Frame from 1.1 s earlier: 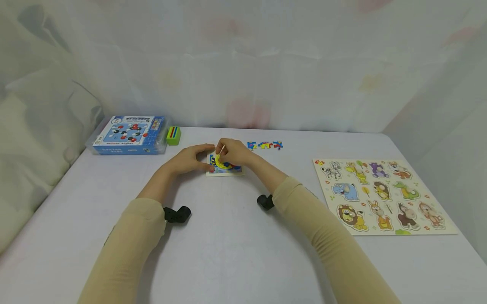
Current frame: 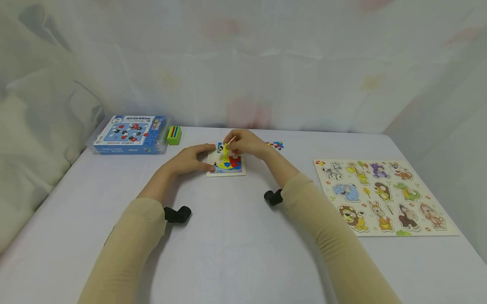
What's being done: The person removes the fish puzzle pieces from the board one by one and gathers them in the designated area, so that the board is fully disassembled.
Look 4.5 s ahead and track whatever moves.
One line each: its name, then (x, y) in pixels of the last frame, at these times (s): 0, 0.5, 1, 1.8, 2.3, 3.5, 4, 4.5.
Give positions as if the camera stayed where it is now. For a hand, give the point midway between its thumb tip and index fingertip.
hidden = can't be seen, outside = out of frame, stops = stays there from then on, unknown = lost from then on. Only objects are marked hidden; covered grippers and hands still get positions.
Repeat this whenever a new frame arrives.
blue and yellow fish-eye puzzle piece: (223, 148) (240, 148) (251, 152) (253, 155) (253, 155) hidden hidden hidden
right hand: (220, 146) (236, 145) (247, 149) (250, 153) (251, 153) (227, 152) (221, 157) (219, 159)

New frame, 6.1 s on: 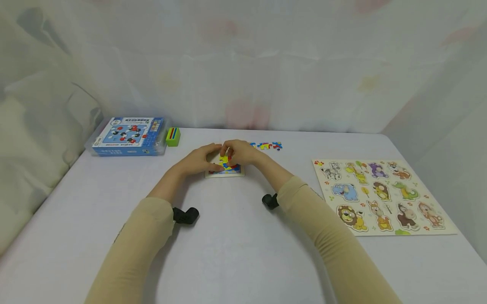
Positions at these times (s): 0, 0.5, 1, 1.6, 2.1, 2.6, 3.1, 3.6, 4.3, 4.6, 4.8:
yellow fish-body puzzle piece: (224, 161) (224, 161) (224, 161) (225, 160) (224, 159) (224, 159) (224, 159) (225, 159) (244, 147) (254, 148) (259, 150)
right hand: (219, 161) (220, 158) (220, 159) (219, 159) (220, 159) (220, 158) (219, 158) (218, 156) (238, 143) (250, 143) (255, 144)

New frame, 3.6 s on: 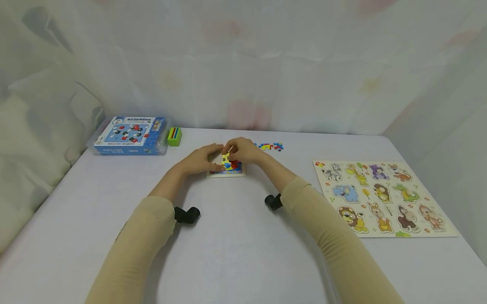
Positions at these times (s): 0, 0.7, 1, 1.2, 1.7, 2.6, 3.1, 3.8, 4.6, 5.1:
yellow fish-body puzzle piece: (226, 159) (246, 148) (255, 148) (261, 150) (265, 155) stops
right hand: (220, 156) (239, 143) (251, 143) (256, 145) (261, 151) (262, 152) (261, 149) (241, 153) (228, 162) (228, 162)

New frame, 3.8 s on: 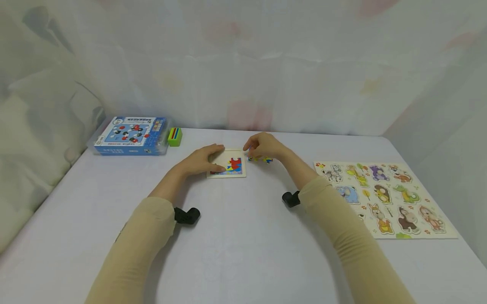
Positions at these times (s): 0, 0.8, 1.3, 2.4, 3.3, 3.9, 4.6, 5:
red fish-tail puzzle piece: (236, 162) (235, 163) (235, 162) (236, 161) (236, 162) (240, 157) (260, 152) (273, 152)
right hand: (241, 154) (228, 162) (228, 163) (229, 162) (229, 158) (234, 152) (254, 148) (268, 148)

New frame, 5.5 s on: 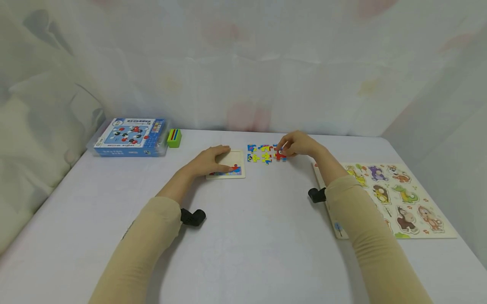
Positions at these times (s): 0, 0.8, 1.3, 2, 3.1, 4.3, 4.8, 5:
right hand: (277, 152) (276, 154) (277, 154) (270, 150) (220, 161) (211, 170) stops

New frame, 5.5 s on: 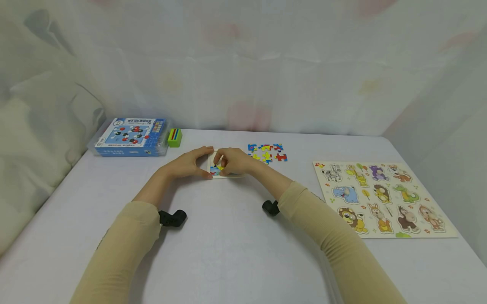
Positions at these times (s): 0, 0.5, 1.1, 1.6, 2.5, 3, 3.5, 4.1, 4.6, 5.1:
light blue corner puzzle piece: (215, 171) (215, 170) (216, 169) (215, 169) (218, 160) (238, 153) (251, 159) (253, 167) stops
right hand: (212, 169) (211, 169) (212, 169) (211, 167) (214, 156) (234, 149) (247, 154) (249, 162) stops

